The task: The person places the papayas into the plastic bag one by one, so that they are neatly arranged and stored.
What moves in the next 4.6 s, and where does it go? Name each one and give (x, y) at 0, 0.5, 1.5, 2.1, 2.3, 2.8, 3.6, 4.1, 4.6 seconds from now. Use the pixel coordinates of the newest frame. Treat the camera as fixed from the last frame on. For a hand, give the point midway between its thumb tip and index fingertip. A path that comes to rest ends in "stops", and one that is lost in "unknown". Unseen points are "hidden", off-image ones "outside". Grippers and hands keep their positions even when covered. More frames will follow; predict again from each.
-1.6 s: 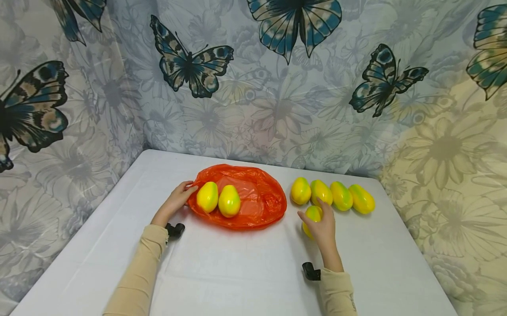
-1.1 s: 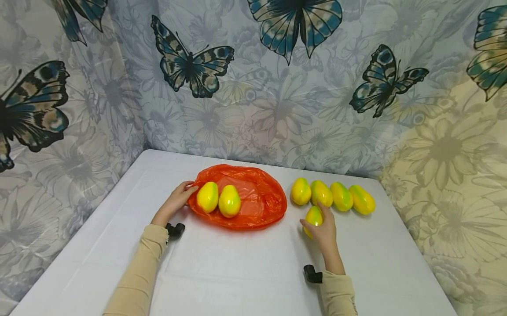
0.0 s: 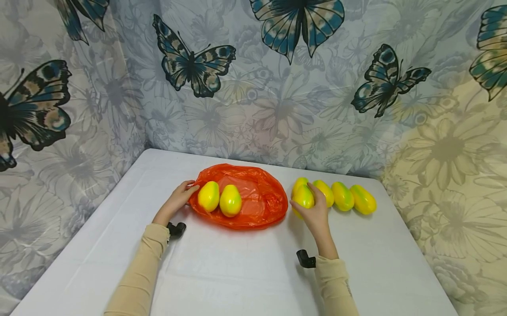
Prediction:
yellow-green papaya: (303, 200) (286, 187) (260, 185) (251, 190) (250, 192) (250, 197) (250, 202) stops
right hand: (307, 192) (290, 179) (263, 176) (254, 181) (252, 184) (252, 189) (252, 194) (254, 189) (261, 185)

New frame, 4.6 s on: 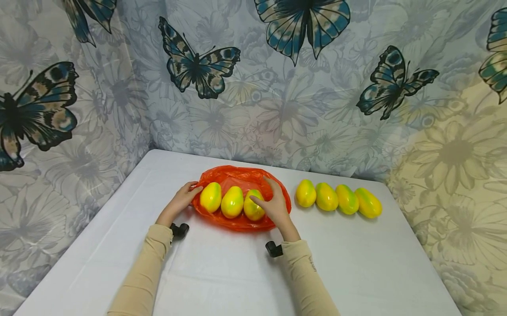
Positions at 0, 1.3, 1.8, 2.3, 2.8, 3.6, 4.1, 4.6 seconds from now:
right hand: (264, 186) (330, 171) (359, 176) (375, 185) (379, 192) stops

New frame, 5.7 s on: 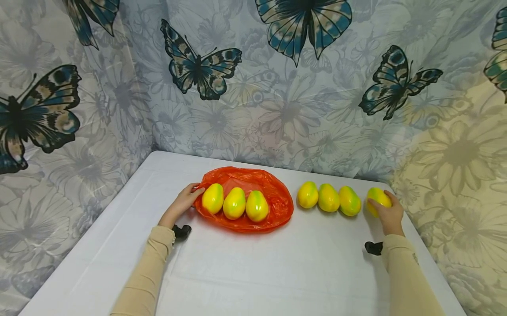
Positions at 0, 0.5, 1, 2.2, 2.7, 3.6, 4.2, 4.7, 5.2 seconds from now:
yellow-green papaya: (378, 202) (377, 195) (364, 183) (306, 177) (290, 188) (279, 201) stops
right hand: (388, 195) (386, 187) (374, 176) (311, 171) (294, 182) (281, 196) (283, 199) (286, 199) (291, 188)

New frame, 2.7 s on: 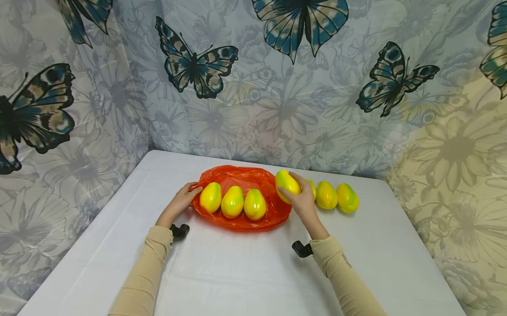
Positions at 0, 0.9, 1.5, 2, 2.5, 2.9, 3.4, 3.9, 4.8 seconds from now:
yellow-green papaya: (288, 186) (277, 199) stops
right hand: (292, 180) (279, 194) (281, 197) (284, 197) (288, 187) (299, 177) (321, 170) (345, 171) (359, 187)

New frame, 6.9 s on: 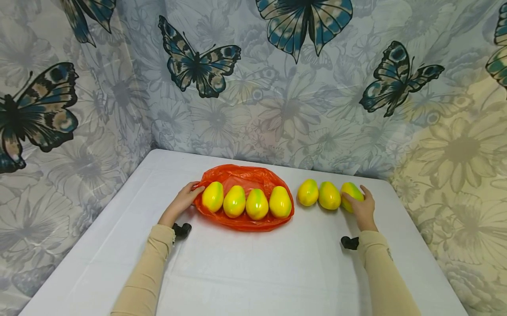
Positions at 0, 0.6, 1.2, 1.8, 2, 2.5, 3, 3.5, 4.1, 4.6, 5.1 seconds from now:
yellow-green papaya: (352, 197) (357, 196) (353, 183) (333, 172) (324, 170) (299, 167) (279, 167) (258, 169) (244, 173) (238, 174) (234, 174)
right hand: (363, 189) (366, 187) (362, 174) (342, 163) (333, 161) (306, 158) (284, 159) (263, 161) (248, 165) (242, 166) (240, 166)

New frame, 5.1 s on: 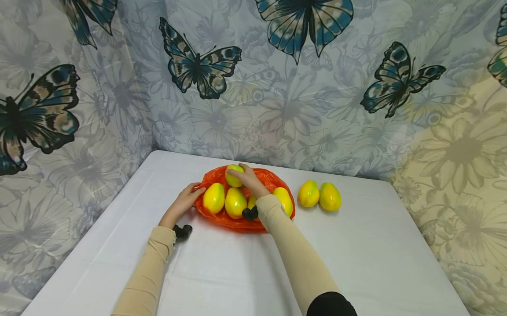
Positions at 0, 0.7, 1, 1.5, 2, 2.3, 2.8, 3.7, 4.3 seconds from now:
right hand: (241, 167) (237, 173) (236, 174) (239, 170) (247, 168) (256, 165) (276, 162) (308, 164) (327, 172)

